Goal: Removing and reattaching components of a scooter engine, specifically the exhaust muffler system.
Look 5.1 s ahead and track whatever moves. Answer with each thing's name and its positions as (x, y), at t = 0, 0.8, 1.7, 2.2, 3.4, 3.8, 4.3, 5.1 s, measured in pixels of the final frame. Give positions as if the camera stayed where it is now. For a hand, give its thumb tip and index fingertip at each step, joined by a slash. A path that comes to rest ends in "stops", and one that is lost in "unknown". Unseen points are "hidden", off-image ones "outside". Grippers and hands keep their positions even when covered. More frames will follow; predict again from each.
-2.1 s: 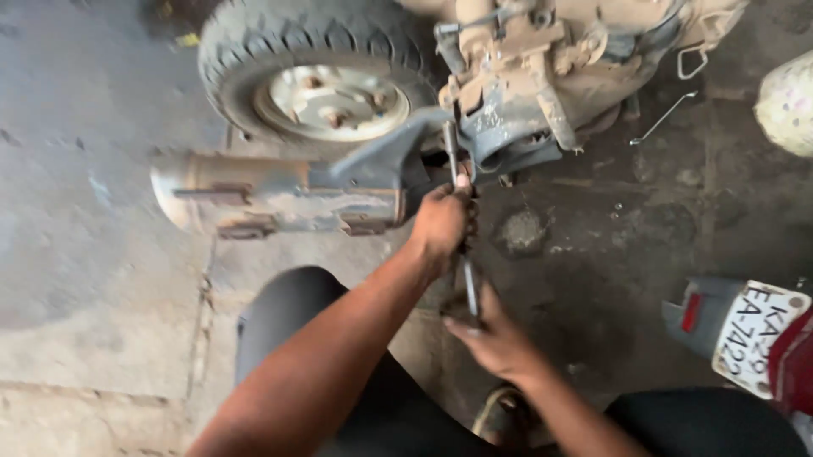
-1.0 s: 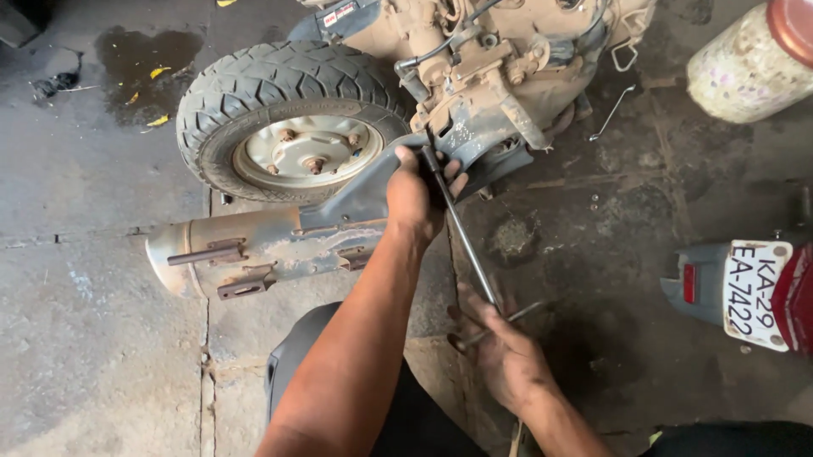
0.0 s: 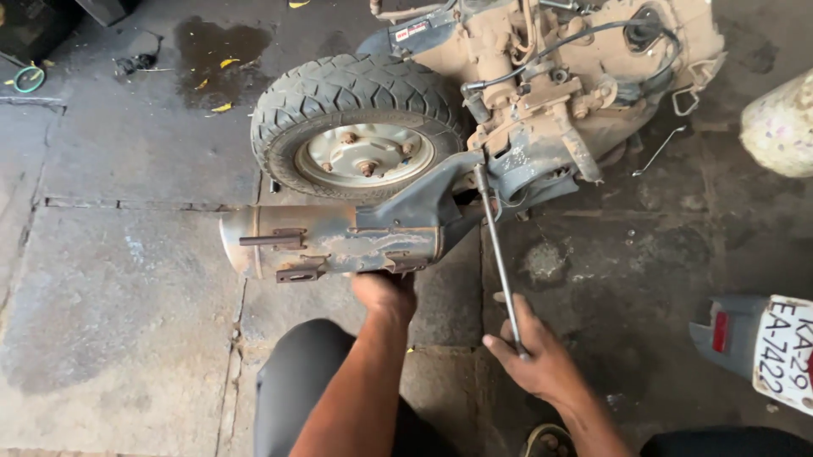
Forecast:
T-handle socket wrench: (500, 263) (491, 256) (489, 258) (488, 257) (496, 262) (506, 328) (470, 363) (470, 363)
left hand: (353, 255)/(372, 238) (342, 250)/(365, 222) (347, 252)/(369, 228) (346, 249)/(370, 224) (348, 249)/(371, 223) (344, 252)/(371, 232) stops
right hand: (486, 340)/(496, 294) (504, 330)/(503, 324) (492, 313)/(491, 311) (482, 307)/(478, 301) (480, 179)/(469, 178) (480, 251)/(488, 252) (492, 169)/(467, 179) (477, 154)/(465, 164)

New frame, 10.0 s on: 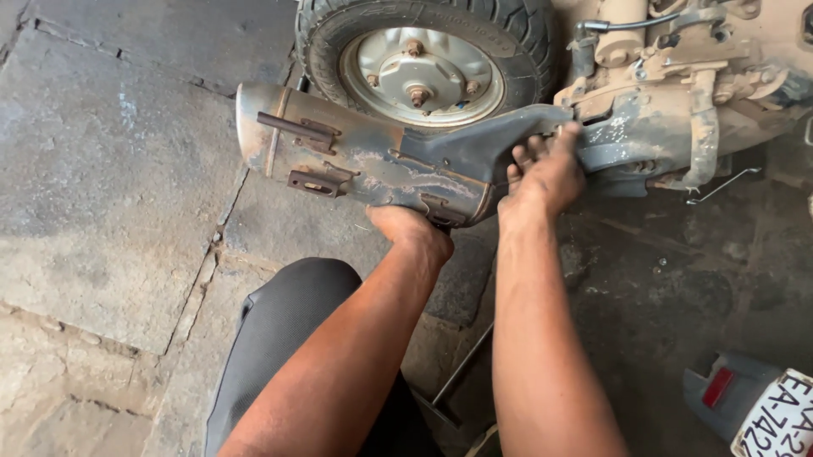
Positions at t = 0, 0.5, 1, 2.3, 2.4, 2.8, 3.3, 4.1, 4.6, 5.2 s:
exhaust muffler with pipe: (391, 163) (392, 161) (385, 166) (389, 174) (391, 174) (388, 171) (391, 173) (392, 175) (390, 177) (404, 186)
long mounting bolt: (560, 129) (559, 130) (556, 130) (561, 136) (566, 139) (561, 138) (560, 141) (565, 194) (484, 303) (484, 303)
left hand: (368, 198)/(408, 184) (366, 203)/(412, 195) (365, 192)/(401, 172) (386, 189)/(412, 168) (387, 190)/(414, 168) (390, 188)/(415, 165) (390, 185)/(417, 162) (382, 183)/(414, 167) (391, 185)/(421, 162) (403, 178)/(429, 160)
right hand: (571, 125)/(551, 130) (572, 130)/(545, 136) (560, 126)/(541, 133) (560, 138)/(557, 150) (566, 141)/(571, 152) (565, 137)/(562, 155) (561, 140)/(570, 154) (558, 197)/(555, 210) (654, 224)/(636, 226) (724, 161)/(691, 157)

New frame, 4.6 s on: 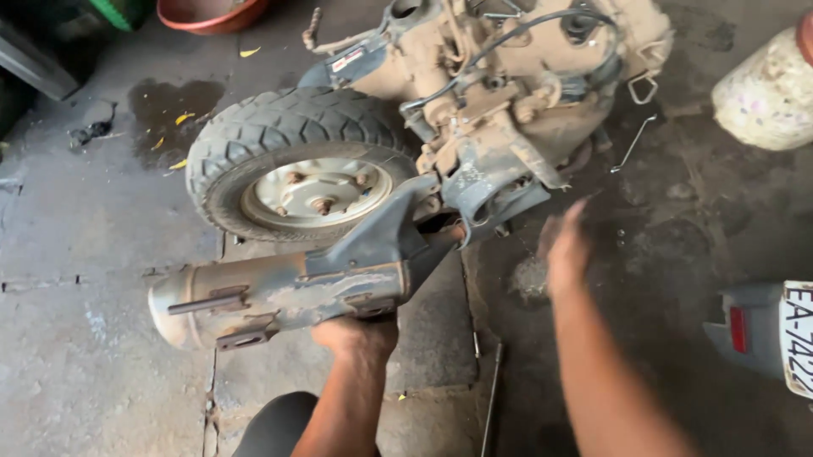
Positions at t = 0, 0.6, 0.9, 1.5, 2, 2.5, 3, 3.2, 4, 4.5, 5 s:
exhaust muffler with pipe: (309, 288) (279, 296) (310, 298) (302, 300) (305, 299) (288, 294) (291, 290) (292, 285) (287, 299) (288, 309) (302, 326)
dusty air valve with hose: (489, 108) (489, 108) (489, 108) (489, 108) (489, 108) (489, 108) (502, 101) (626, 128) (644, 182) (637, 182) (626, 167)
left hand: (310, 295)/(333, 261) (320, 284)/(341, 256) (337, 291)/(358, 261) (338, 293)/(357, 260) (331, 296)/(347, 270) (232, 338)/(262, 268) (220, 354)/(245, 276) (220, 356)/(243, 277) (212, 379)/(238, 289) (202, 365)/(224, 297) (233, 361)/(258, 309)
right hand: (569, 212)/(565, 216) (594, 135)/(568, 143) (610, 125)/(587, 117) (601, 129)/(576, 145) (600, 130)/(578, 144) (594, 143)/(591, 149) (533, 140)/(548, 124) (603, 156)/(615, 154) (612, 170)/(596, 157) (609, 170)/(588, 148) (595, 167)/(591, 153)

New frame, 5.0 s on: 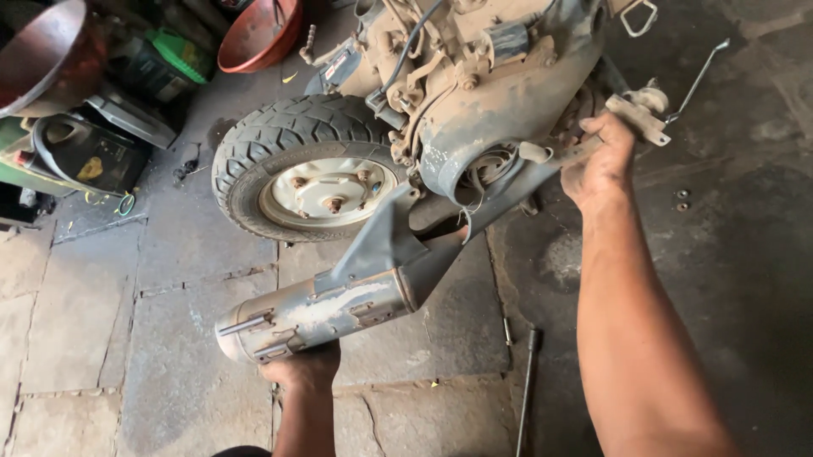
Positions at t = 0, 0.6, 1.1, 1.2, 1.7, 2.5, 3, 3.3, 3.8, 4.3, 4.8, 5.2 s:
exhaust muffler with pipe: (327, 312) (315, 310) (363, 331) (366, 350) (299, 431) (245, 443) (274, 424) stops
dusty air valve with hose: (640, 113) (638, 123) (677, 183) (682, 192) (542, 297) (501, 327) (440, 353) (445, 334) (464, 321) (331, 360) (330, 356) (336, 355)
left hand: (255, 340)/(278, 297) (188, 337)/(235, 304) (265, 321)/(296, 321) (269, 348)/(292, 346) (221, 432)/(243, 427) (257, 373)/(253, 366) (402, 245)/(406, 230) (406, 246)/(407, 239) (379, 259)/(381, 243) (285, 362)/(348, 313) (333, 332)/(335, 336) (330, 286)/(328, 289)
right hand: (592, 120)/(587, 105) (600, 125)/(588, 101) (632, 191)/(644, 144) (637, 206)/(642, 170) (506, 315)/(503, 301) (456, 348)/(466, 332) (414, 396)/(421, 365) (411, 377)/(430, 349) (448, 369)/(450, 343) (435, 323)/(421, 302) (557, 272)/(560, 254) (624, 217)/(629, 210)

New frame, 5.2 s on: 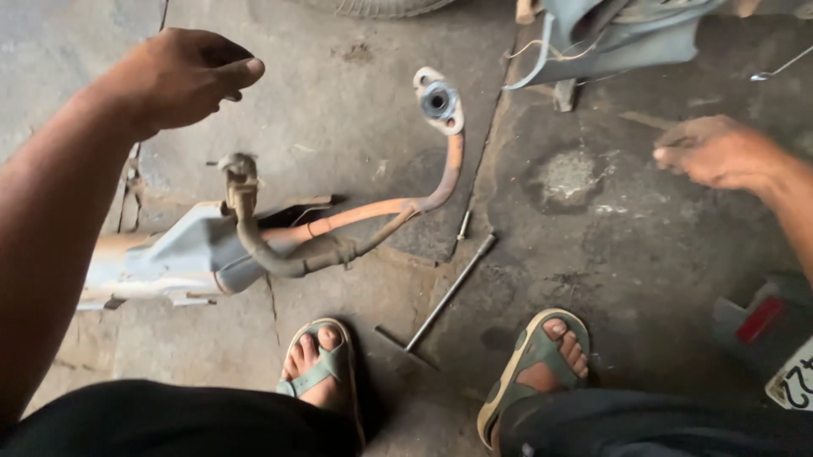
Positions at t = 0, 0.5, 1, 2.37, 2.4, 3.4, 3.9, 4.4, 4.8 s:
long mounting bolt: (464, 225) (490, 174) (540, 79) outside outside outside outside outside outside
left hand: (263, 66)/(252, 69) (393, 103)/(373, 91) (368, 123)/(357, 113) (251, 129)/(230, 114) (252, 128)/(230, 113) outside outside outside outside
right hand: (649, 161)/(651, 154) (460, 257)/(444, 223) (539, 95)/(532, 90) outside outside outside outside outside outside

